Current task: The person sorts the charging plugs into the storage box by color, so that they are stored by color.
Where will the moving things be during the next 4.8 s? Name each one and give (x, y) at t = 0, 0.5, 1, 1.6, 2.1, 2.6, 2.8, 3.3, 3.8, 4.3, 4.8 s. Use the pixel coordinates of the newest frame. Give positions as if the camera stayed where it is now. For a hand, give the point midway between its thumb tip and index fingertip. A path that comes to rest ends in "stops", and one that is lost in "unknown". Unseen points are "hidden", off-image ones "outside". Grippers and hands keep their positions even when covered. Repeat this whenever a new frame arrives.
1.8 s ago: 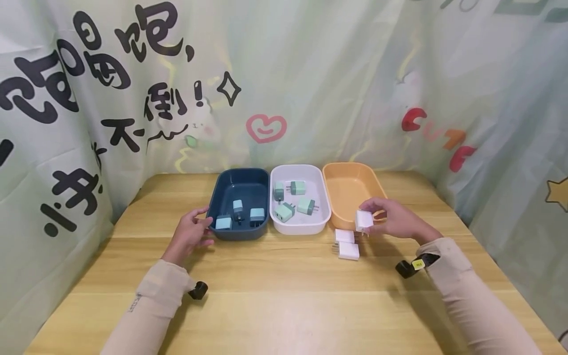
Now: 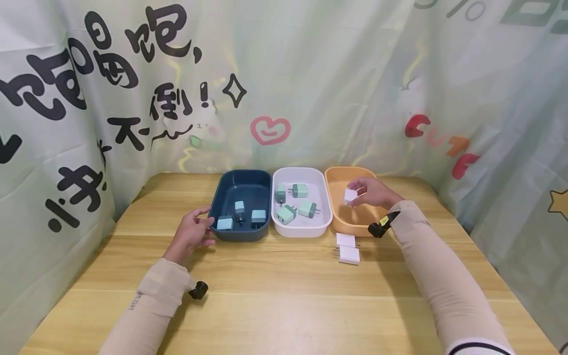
white charging plug: (350, 255) (350, 255) (350, 255) (350, 255) (350, 255) (350, 255) (350, 255) (346, 259) (342, 261) (344, 254) (346, 239)
right hand: (354, 197) (357, 197) (361, 203) (364, 215) (363, 231) (360, 253) (358, 256) (355, 262) (350, 264) (352, 256) (354, 243)

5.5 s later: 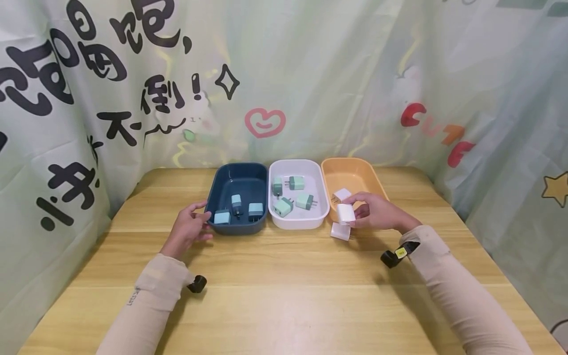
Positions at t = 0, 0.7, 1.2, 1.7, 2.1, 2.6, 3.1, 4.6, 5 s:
white charging plug: (345, 214) (344, 200) (345, 193) (342, 187) (342, 181) (341, 179) (332, 182) stops
right hand: (352, 217) (352, 203) (351, 195) (349, 191) (348, 185) (348, 182) (353, 180) (349, 238) (346, 243)

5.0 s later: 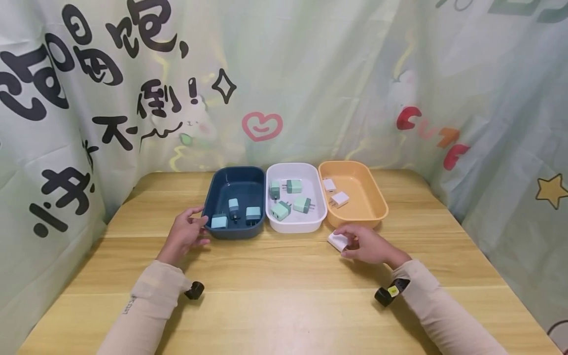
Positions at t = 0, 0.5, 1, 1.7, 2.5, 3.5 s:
white charging plug: (338, 241) (342, 246) (344, 245) (347, 231) (352, 206) (352, 193)
right hand: (344, 246) (346, 248) (346, 249) (349, 236) (356, 210) (356, 196)

